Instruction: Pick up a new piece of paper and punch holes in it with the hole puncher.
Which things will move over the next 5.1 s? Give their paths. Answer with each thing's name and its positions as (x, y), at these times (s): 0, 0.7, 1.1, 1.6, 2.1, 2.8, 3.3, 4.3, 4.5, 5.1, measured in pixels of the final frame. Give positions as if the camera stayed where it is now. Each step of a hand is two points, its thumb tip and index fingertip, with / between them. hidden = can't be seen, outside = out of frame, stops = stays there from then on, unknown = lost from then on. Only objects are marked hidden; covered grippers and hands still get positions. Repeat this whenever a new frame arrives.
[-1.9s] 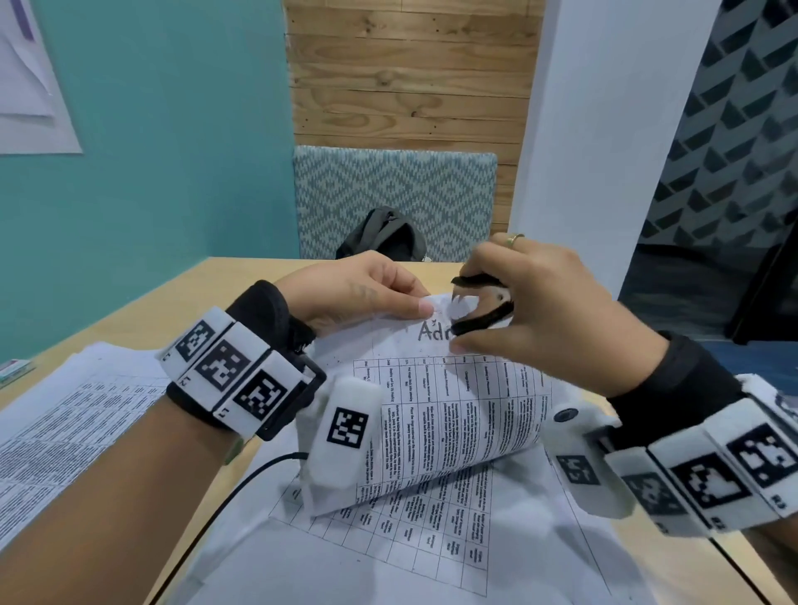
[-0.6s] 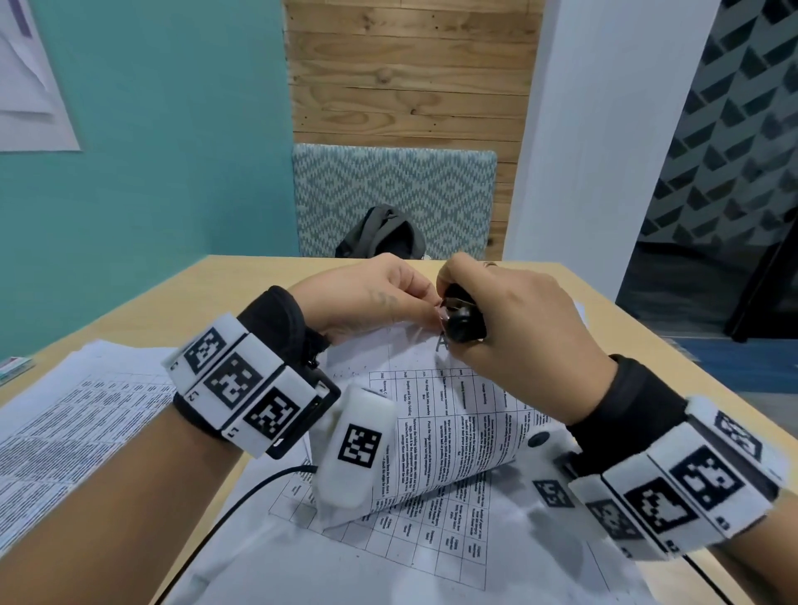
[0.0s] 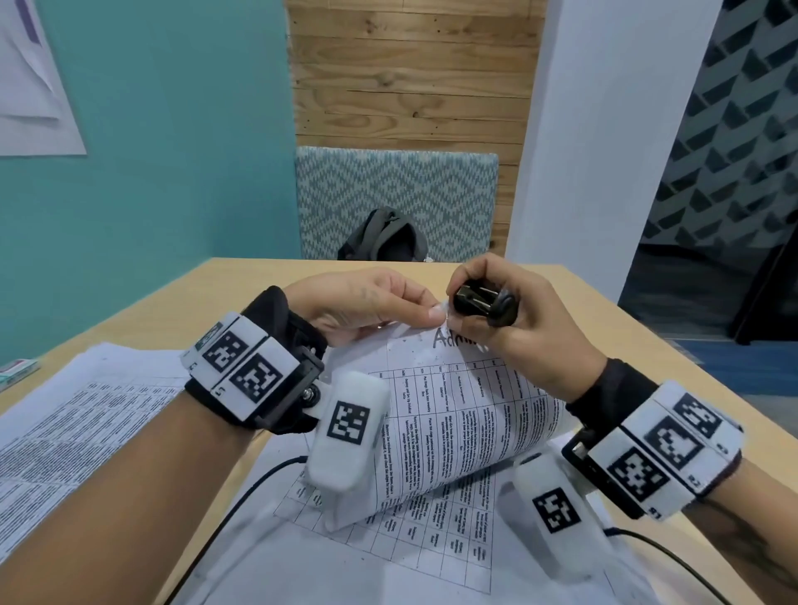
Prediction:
small black claw-style puncher (staple remover): (485, 303) (504, 316) (502, 298) (516, 266) (484, 311) (478, 319) (479, 319) (490, 304) (495, 298) (522, 301)
printed paper marked "Admin": (446, 415) (450, 420) (458, 426) (462, 419) (458, 421) (457, 421) (460, 424) (460, 418) (459, 417) (463, 404)
left hand: (443, 326)/(441, 333) (425, 333)/(438, 324) (439, 342)/(453, 314) (437, 327)/(448, 308) (440, 321)/(454, 289) (445, 320)/(455, 292) (448, 321)/(459, 296) (450, 328)/(459, 298) (443, 316)/(458, 295) (438, 304)/(446, 291)
right hand: (442, 320)/(449, 300) (482, 345)/(475, 328) (471, 324)/(476, 304) (464, 264)/(482, 259) (461, 346)/(465, 289) (455, 345)/(460, 308) (455, 342)/(464, 307) (454, 333)/(470, 304) (456, 335)/(470, 299) (492, 351)/(500, 305)

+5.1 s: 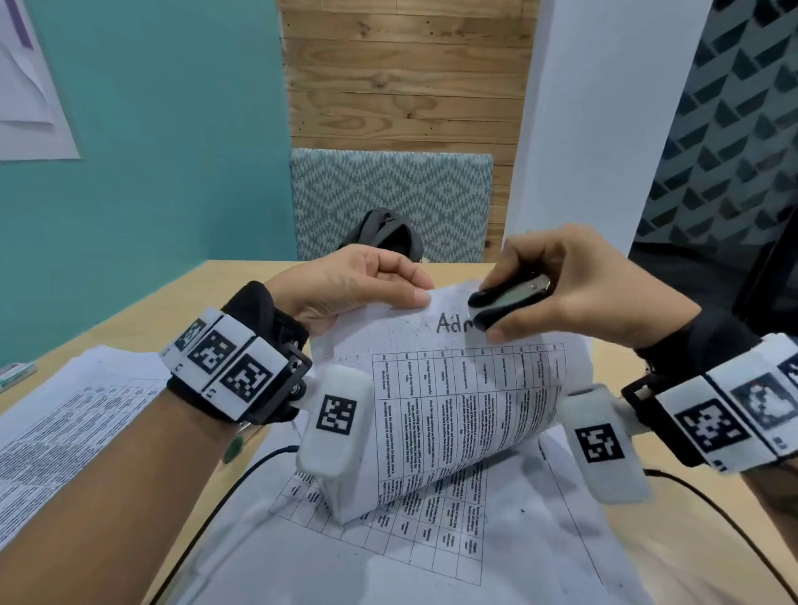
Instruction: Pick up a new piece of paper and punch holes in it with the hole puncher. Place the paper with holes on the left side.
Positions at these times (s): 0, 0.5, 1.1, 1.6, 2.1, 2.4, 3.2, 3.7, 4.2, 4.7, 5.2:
small black claw-style puncher (staple remover): (509, 299) (603, 367) (585, 352) (575, 370) (542, 470) (540, 468) (540, 470) (542, 468) (561, 355) (520, 249) (598, 87)
printed paper marked "Admin": (449, 399) (450, 402) (446, 371) (396, 233) (11, 351) (23, 488) (67, 423) stops
printed paper marked "H-R": (418, 524) (418, 524) (418, 524) (418, 524) (418, 524) (418, 524) (418, 524) (463, 439) (532, 415) hidden (415, 134)
left hand: (428, 303)/(436, 290) (419, 313)/(430, 294) (348, 302)/(370, 250) (315, 241)/(322, 227) outside (24, 407)/outside (421, 349)/(415, 320) (412, 320)/(402, 314) (402, 248)/(396, 255) (350, 264)/(334, 229) (327, 143)/(336, 140)
right hand: (480, 348)/(488, 303) (588, 428)/(575, 358) (626, 415)/(561, 337) (608, 433)/(548, 354) (575, 513)/(530, 477) (571, 516)/(531, 478) (541, 493)/(525, 468) (537, 488)/(523, 464) (556, 374)/(548, 354) (560, 264)/(511, 244) (636, 101)/(603, 55)

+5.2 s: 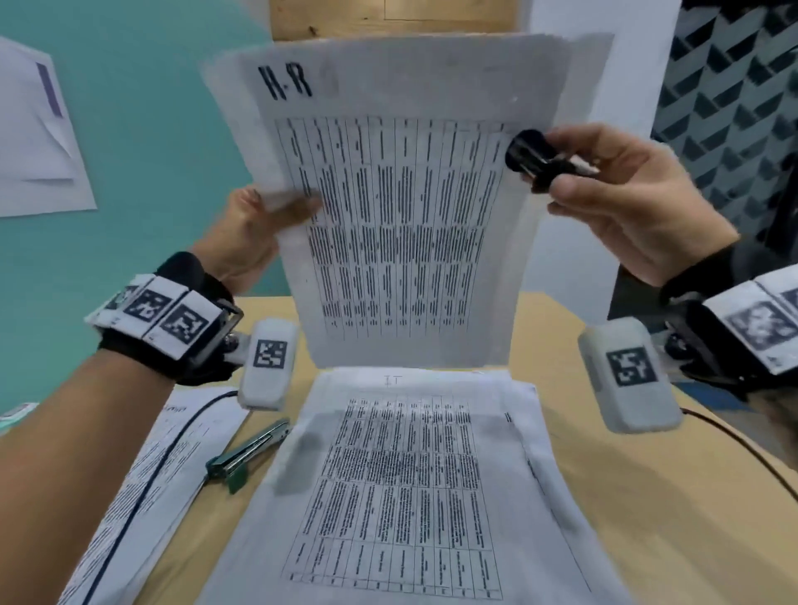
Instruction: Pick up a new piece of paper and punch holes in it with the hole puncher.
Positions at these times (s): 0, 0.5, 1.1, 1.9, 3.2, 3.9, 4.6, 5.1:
small black claw-style puncher (staple remover): (544, 161) (535, 329) (513, 361) (460, 332) (462, 344) (465, 340) (465, 343) (471, 353)
printed paper marked "H-R": (399, 218) (403, 340) (410, 412) (410, 405) (416, 415) stops
left hand: (329, 202)/(337, 197) (326, 321)/(352, 323) (429, 318)/(415, 317) (436, 344)/(431, 345) (433, 335)/(441, 346) (437, 347)/(437, 348) (434, 339)/(441, 346) (439, 343)/(446, 347)
right hand: (571, 174)/(547, 136) (595, 356)/(525, 328) (545, 363)/(498, 368) (448, 365)/(435, 316) (446, 360)/(436, 334) (454, 369)/(435, 326) (452, 366)/(437, 331) (452, 359)/(461, 347)

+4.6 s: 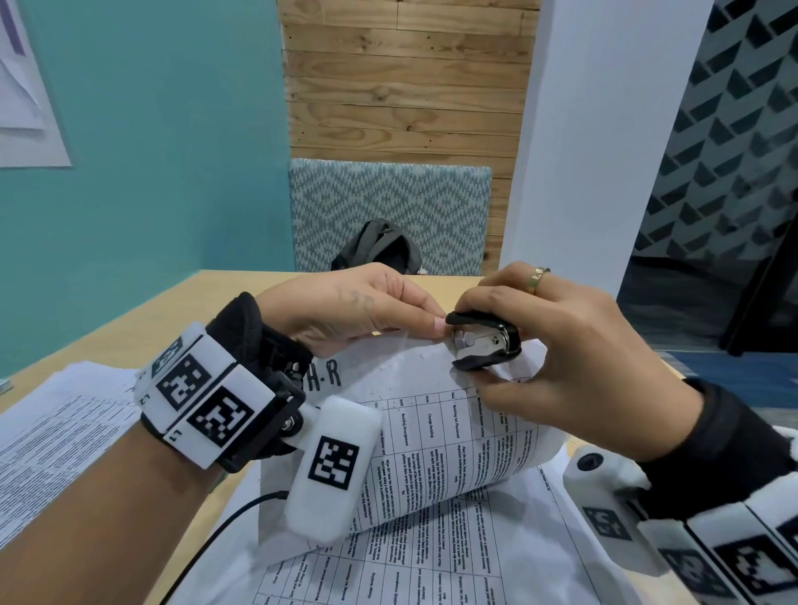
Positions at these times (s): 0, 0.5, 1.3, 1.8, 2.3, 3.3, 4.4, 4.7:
small black claw-style puncher (staple remover): (484, 341) (489, 352) (516, 307) (539, 292) (520, 318) (516, 334) (522, 322) (527, 314)
printed paper marked "H-R": (421, 443) (424, 445) (442, 427) (449, 426) (444, 433) (444, 439) (448, 438) (454, 431)
left hand: (444, 333)/(452, 341) (450, 338)/(458, 343) (471, 315)/(466, 323) (465, 319)/(455, 330) (467, 329)/(484, 334) (460, 335)/(478, 350) (476, 341)/(485, 341) (477, 335)/(482, 339)
right hand: (467, 369)/(449, 325) (465, 358)/(476, 344) (500, 351)/(487, 305) (532, 332)/(515, 288) (496, 357)/(482, 304) (517, 345)/(492, 321) (497, 366)/(487, 325) (511, 364)/(497, 316)

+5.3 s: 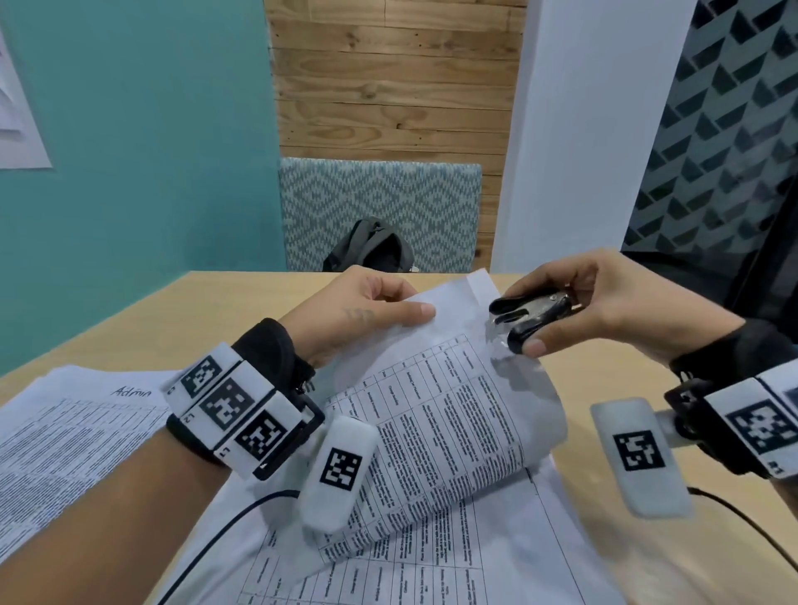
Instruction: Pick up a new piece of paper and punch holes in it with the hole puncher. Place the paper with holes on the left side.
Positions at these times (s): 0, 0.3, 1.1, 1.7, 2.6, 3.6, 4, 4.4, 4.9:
small black claw-style puncher (staple remover): (531, 317) (513, 332) (554, 271) (473, 416) (467, 469) (478, 468) (489, 414) (506, 342) (509, 236)
printed paper marked "H-R": (418, 422) (419, 416) (437, 337) (147, 201) outside stops
printed paper marked "IT": (424, 555) (424, 555) (424, 555) (424, 555) (424, 555) (394, 479) (393, 472) (402, 452) (396, 350)
left hand: (439, 311)/(428, 323) (442, 309)/(421, 321) (320, 376)/(346, 350) (45, 107)/(43, 134) (96, 350)/(94, 354) (356, 344)/(331, 338) (359, 313)/(354, 315) (338, 274)/(340, 277) (330, 297)/(336, 276)
right hand: (530, 376)/(501, 314) (527, 379)/(485, 325) (600, 321)/(529, 257) (452, 440)/(434, 407) (459, 501)/(440, 484) (472, 509)/(451, 483) (479, 437)/(465, 419) (529, 356)/(489, 344) (537, 244)/(490, 220)

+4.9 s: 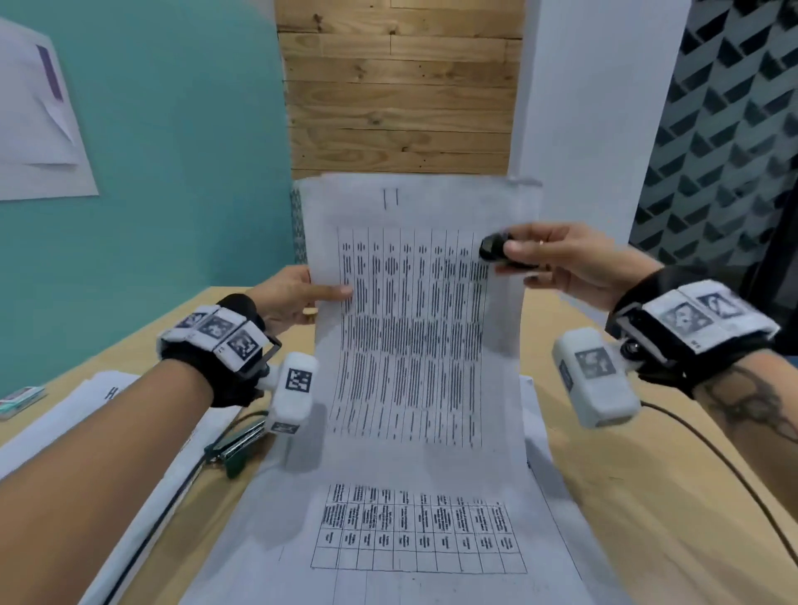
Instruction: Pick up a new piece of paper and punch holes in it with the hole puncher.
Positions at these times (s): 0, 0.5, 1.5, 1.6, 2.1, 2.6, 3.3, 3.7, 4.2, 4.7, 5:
small black claw-style puncher (staple remover): (501, 250) (571, 227) (530, 388) (527, 399) (558, 341) (493, 354) (493, 345) (488, 351) (486, 358) (487, 362) (490, 370)
printed paper marked "IT": (411, 337) (420, 243) (411, 406) (407, 415) (437, 421) (435, 431) stops
left hand: (352, 302)/(354, 287) (349, 245)/(355, 218) (332, 289)/(339, 265) (388, 276)/(371, 237) (445, 348)/(437, 359) (458, 345)/(450, 367) (459, 348)/(449, 365) (452, 342)/(457, 361) (460, 345)/(457, 363) (467, 359)/(460, 368) (471, 359)/(465, 369)
right hand: (522, 255)/(486, 237) (590, 279)/(556, 195) (575, 413)/(504, 377) (568, 420)/(500, 387) (565, 375)/(526, 326) (475, 390)/(458, 342) (477, 373)/(456, 330) (474, 377)/(454, 337) (481, 373)/(459, 349) (477, 365)/(466, 359) (480, 365)/(476, 364)

